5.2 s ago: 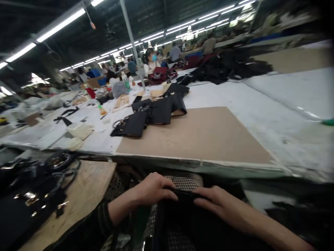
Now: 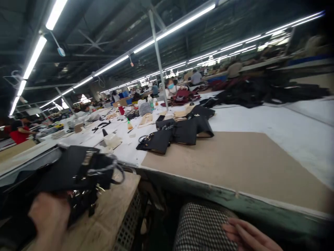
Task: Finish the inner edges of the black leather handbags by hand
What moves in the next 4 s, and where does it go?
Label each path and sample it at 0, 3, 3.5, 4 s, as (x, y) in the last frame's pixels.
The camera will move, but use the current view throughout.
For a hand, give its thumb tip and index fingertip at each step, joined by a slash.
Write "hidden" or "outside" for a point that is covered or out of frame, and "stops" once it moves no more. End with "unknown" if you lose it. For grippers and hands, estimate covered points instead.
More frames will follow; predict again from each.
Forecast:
black leather handbag: (156, 142) outside outside outside

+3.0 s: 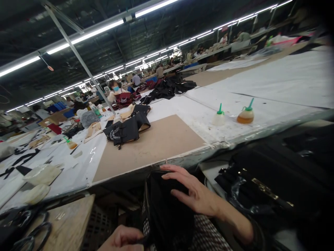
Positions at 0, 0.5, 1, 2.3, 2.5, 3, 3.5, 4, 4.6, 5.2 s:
black leather handbag: (168, 213) (164, 222) (155, 218) (152, 219) (154, 217) (156, 221) (160, 212) (164, 211) (167, 211) (169, 209)
right hand: (175, 191)/(164, 179) (163, 205)/(157, 198) (156, 196)/(151, 188) (155, 191)/(158, 193) (156, 191)/(159, 192) (157, 193)/(160, 195) (162, 188)/(164, 189) (164, 187)/(166, 185) (168, 185)/(163, 184) (168, 185)/(162, 184)

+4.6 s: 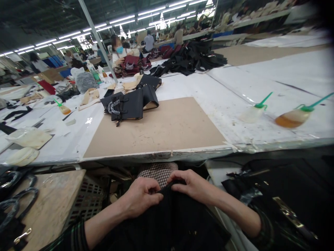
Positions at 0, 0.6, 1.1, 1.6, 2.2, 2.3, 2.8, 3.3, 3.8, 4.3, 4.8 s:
black leather handbag: (168, 223) (171, 219) (166, 220) (165, 220) (165, 220) (165, 220) (167, 216) (159, 217) (157, 245) (161, 224) (162, 227)
left hand: (162, 197)/(158, 201) (164, 195)/(164, 194) (164, 200)/(160, 194) (164, 202)/(158, 196) (166, 200)/(159, 194) (166, 195)/(160, 194) (164, 189)/(160, 192) (158, 184)/(154, 188) (137, 221)/(137, 218) (151, 194)/(155, 196) (155, 195)/(153, 201)
right hand: (173, 188)/(168, 185) (173, 187)/(166, 184) (169, 190)/(165, 185) (167, 189)/(165, 189) (169, 187)/(167, 186) (168, 186)/(167, 186) (172, 186)/(165, 180) (186, 221)/(183, 186) (195, 240)/(181, 224) (180, 206)/(170, 200) (178, 203)/(179, 215)

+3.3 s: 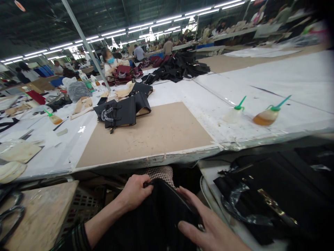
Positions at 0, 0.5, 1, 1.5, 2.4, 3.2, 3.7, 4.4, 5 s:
black leather handbag: (154, 220) (151, 246) (155, 226) (157, 229) (155, 228) (156, 229) (157, 231) (150, 233) (150, 231)
left hand: (152, 187)/(148, 192) (131, 224)/(132, 223) (145, 197)/(149, 199) (148, 198)/(148, 204) (141, 201)/(144, 199) (143, 195)/(144, 195) (142, 196)/(143, 196) (139, 202)/(140, 193) (137, 198)/(138, 195)
right hand: (179, 219)/(175, 187) (186, 236)/(174, 223) (173, 205)/(164, 202) (171, 203)/(173, 215) (160, 202)/(166, 214) (151, 199)/(150, 197) (152, 199)/(151, 196) (149, 195)/(146, 196) (151, 198)/(148, 196)

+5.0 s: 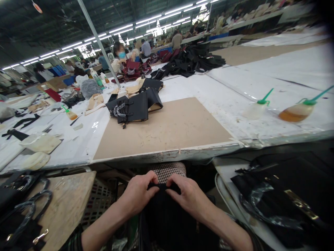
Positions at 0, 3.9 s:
black leather handbag: (172, 222) (151, 216)
left hand: (157, 189)/(158, 187) (162, 195)/(158, 193)

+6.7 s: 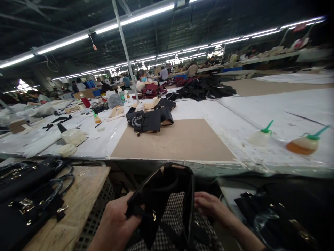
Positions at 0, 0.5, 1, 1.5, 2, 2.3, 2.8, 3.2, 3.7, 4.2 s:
black leather handbag: (164, 206) (162, 209) (150, 206) (153, 205) (153, 210) (154, 208) (154, 202) (153, 202) (152, 205) (149, 207)
left hand: (143, 205)/(141, 214) (142, 217)/(139, 220) (131, 202)/(133, 199) (134, 202)/(136, 201) (133, 200)/(135, 200) (134, 200)/(135, 201) (135, 200)/(136, 200) (135, 200)/(137, 200) (134, 200)/(136, 202) (136, 193)/(135, 200)
right hand: (199, 189)/(196, 190) (163, 191)/(163, 187) (156, 188)/(158, 189) (150, 187)/(147, 186) (155, 193)/(158, 196) (155, 193)/(158, 193) (158, 184)/(160, 186) (156, 180)/(159, 182) (155, 180)/(156, 182) (153, 181)/(155, 183)

